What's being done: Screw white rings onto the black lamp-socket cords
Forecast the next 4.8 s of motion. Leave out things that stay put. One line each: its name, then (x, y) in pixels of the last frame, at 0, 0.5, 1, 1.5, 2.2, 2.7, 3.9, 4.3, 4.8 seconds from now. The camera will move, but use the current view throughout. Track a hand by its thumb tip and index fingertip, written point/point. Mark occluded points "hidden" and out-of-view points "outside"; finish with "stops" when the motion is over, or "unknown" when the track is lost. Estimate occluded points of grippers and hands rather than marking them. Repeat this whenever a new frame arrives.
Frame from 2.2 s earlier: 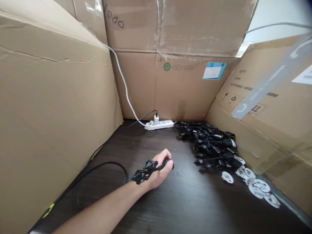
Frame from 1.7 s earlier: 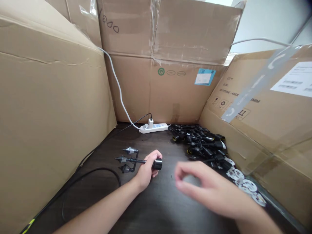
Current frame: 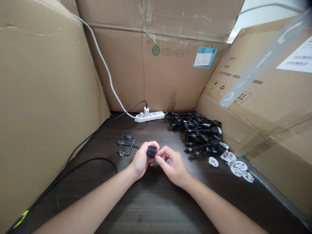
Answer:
black three-lantern lamp with socket base: (137, 148) (136, 148) (136, 156) (136, 155) (140, 150) (139, 150) (139, 146) stops
left hand: (154, 143)/(156, 152) (151, 139)/(154, 148) (155, 141)/(156, 150) (157, 142)/(157, 151) (161, 145)/(159, 145) (160, 147)/(160, 146) (155, 142)/(157, 151) stops
right hand: (156, 157)/(157, 159) (153, 159)/(151, 156) (156, 153)/(153, 154) (158, 151)/(160, 156) (162, 145)/(161, 150) (159, 149)/(159, 153) (154, 157)/(155, 158) (153, 158)/(155, 160) (155, 159)/(156, 160)

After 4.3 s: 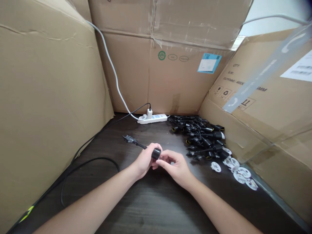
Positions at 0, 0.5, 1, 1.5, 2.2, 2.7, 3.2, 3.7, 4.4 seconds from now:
right hand: (156, 160)/(157, 162) (158, 162)/(159, 162) (159, 156)/(159, 159) (159, 156)/(159, 160) (158, 157)/(159, 160) (159, 155)/(160, 161) (159, 154)/(160, 159) stops

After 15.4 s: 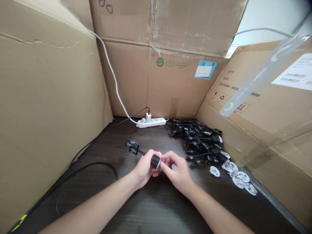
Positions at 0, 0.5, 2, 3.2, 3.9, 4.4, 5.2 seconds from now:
right hand: (161, 162)/(160, 162) (160, 160)/(161, 161) (159, 163)/(160, 163) (156, 165)/(155, 168) (158, 162)/(157, 166) (158, 163)/(157, 167) (159, 166)/(158, 170)

